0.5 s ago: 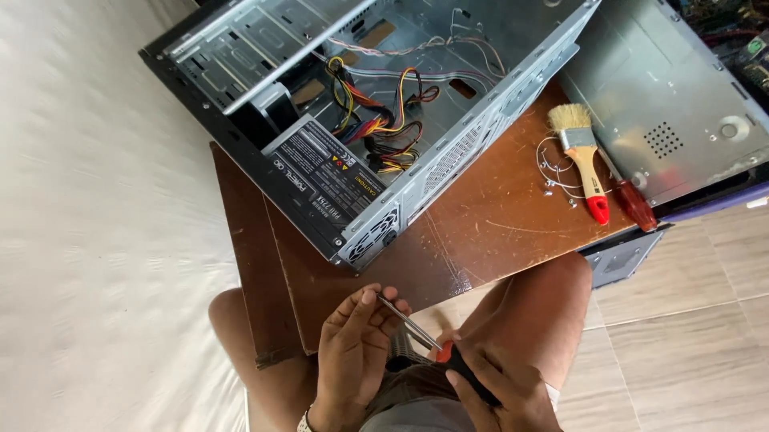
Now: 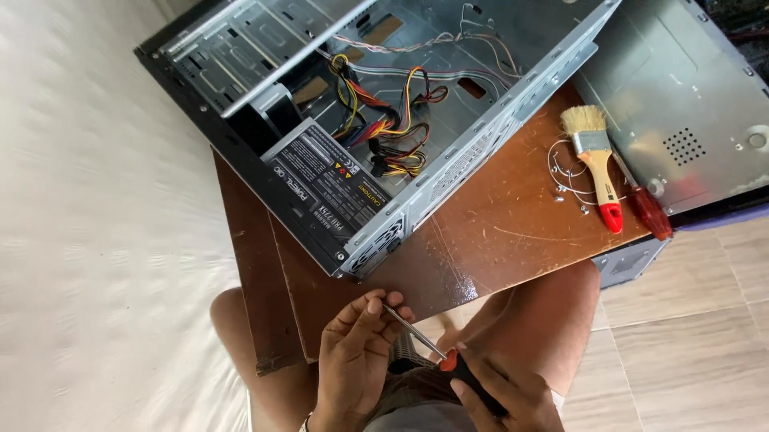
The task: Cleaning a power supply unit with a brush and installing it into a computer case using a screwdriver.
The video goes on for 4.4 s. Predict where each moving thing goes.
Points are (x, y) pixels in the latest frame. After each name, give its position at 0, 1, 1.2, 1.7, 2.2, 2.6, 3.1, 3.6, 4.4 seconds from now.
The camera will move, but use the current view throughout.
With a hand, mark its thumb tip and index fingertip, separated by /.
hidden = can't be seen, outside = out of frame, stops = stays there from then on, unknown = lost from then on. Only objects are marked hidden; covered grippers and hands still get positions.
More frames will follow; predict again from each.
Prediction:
black and orange screwdriver: (445, 358) (421, 342) (421, 342) (420, 339) (421, 337) (420, 338) (424, 342) (434, 354) (438, 357)
small screw: (382, 300) (364, 284) (363, 283) (362, 284) (363, 283) (363, 283) (360, 286) (364, 298) (368, 303)
left hand: (372, 304)/(386, 295) (361, 292)/(375, 281) (361, 291)/(375, 282) (360, 290)/(373, 282) (359, 291)/(372, 280) (358, 290)/(371, 279) (355, 292)/(368, 280) (358, 307)/(367, 301) (361, 302)/(378, 292)
right hand: (459, 384)/(460, 346) (438, 372)/(433, 338) (437, 372)/(433, 336) (436, 367)/(433, 337) (437, 367)/(434, 332) (436, 367)/(431, 332) (440, 368)/(433, 330) (456, 381)/(451, 356) (459, 381)/(455, 349)

